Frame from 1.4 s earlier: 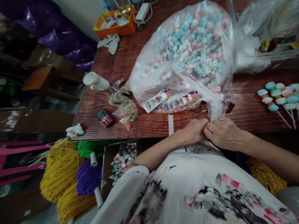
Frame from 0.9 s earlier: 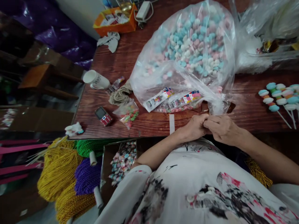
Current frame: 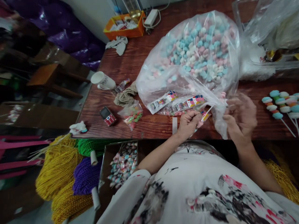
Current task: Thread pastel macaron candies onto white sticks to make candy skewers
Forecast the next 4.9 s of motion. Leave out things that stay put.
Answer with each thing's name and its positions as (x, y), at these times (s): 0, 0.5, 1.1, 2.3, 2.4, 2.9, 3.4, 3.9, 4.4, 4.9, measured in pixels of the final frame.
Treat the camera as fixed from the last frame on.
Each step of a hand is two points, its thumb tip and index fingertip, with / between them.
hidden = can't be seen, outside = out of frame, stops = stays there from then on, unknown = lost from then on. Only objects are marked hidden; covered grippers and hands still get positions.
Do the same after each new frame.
candy skewer with pink end: (200, 123) (201, 133) (207, 134) (205, 131) (200, 127) (185, 129) (187, 130) (177, 129) (183, 133) (198, 133)
printed clear candy wrapper: (203, 119) (199, 136) (205, 136) hidden hidden (184, 133) (185, 135) (177, 133) (182, 138) (194, 138)
left hand: (205, 114)/(202, 120) (208, 120)/(202, 129) (215, 138)/(207, 141) (208, 131)/(206, 136) (203, 128)/(203, 132) (190, 120)/(189, 124) (192, 121)/(191, 126) (180, 119)/(180, 123) (189, 124)/(189, 125) (206, 129)/(204, 131)
right hand: (219, 116)/(224, 103) (210, 122)/(205, 121) (216, 133)/(216, 135) (233, 128)/(228, 127) (245, 123)/(241, 122) (208, 118)/(206, 119) (211, 114)/(208, 114) (199, 125)/(196, 125) (199, 119)/(198, 120) (208, 125)/(206, 126)

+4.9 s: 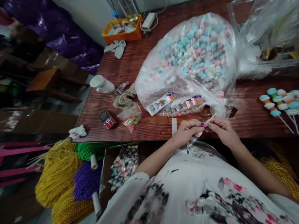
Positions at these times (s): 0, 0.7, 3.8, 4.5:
candy skewer with pink end: (197, 134) (208, 131) (228, 126) (212, 120)
printed clear candy wrapper: (193, 139) (205, 135) (230, 130) (214, 119)
left hand: (205, 129)/(203, 131) (216, 124)/(214, 128) (216, 109)/(211, 90) (205, 122)/(211, 121)
right hand: (207, 125)/(205, 127) (220, 128)/(213, 126) (216, 115)/(215, 114) (213, 121)/(216, 126)

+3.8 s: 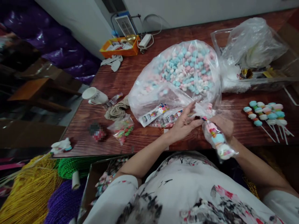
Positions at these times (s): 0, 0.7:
candy skewer with pink end: (216, 138) (201, 132)
printed clear candy wrapper: (218, 142) (203, 131)
left hand: (203, 122)/(200, 104) (195, 133)/(201, 132)
right hand: (205, 127)/(204, 126) (202, 133)/(205, 137)

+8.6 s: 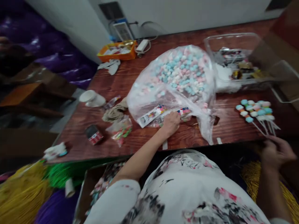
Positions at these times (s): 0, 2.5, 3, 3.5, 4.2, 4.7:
candy skewer with blue end: hidden hidden (206, 121) (209, 131) (228, 147) hidden
printed clear candy wrapper: hidden (177, 115) (186, 119) (189, 134) (196, 142) (200, 146)
left hand: (177, 121)/(180, 119) (172, 120)/(170, 122) (184, 123)/(183, 126) (185, 134)/(184, 136) (187, 142)/(188, 145) (194, 148)/(191, 149)

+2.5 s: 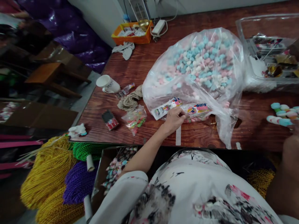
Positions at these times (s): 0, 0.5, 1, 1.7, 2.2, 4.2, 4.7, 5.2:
candy skewer with blue end: hidden (234, 125) (235, 136) (261, 159) hidden hidden hidden (228, 136)
printed clear candy wrapper: (192, 110) (204, 117) (207, 134) (213, 144) (217, 148) (206, 127) (207, 127) (210, 133)
left hand: (186, 115)/(184, 117) (201, 121)/(199, 124) (203, 134)/(201, 135) (204, 142)/(204, 146) (210, 149)/(206, 149) (198, 130)/(195, 131) (198, 128)/(196, 131) (203, 132)/(201, 134)

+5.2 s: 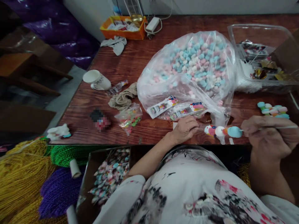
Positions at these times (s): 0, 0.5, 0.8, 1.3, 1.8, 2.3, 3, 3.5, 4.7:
candy skewer with blue end: (224, 131) (217, 128) (214, 130) (216, 125) (209, 131) (208, 123) (204, 128) (205, 128) (211, 125)
printed clear candy wrapper: (207, 130) (207, 129) (205, 135) (206, 132) (205, 135) (198, 127) (200, 131) (203, 130) (214, 124)
left hand: (200, 129)/(198, 131) (213, 138)/(213, 130) (215, 146)/(216, 124) (213, 138)/(211, 111) (215, 142)/(210, 111) (202, 138)/(199, 128) (211, 138)/(205, 132) (210, 134)/(205, 131) (216, 119)/(215, 121)
right hand: (260, 126)/(259, 122) (243, 126)/(239, 122) (233, 116)/(231, 115) (236, 110)/(235, 111) (222, 116)/(220, 118) (232, 111)/(228, 112) (216, 119)/(213, 120) (207, 124)/(209, 130) (214, 124)/(214, 123)

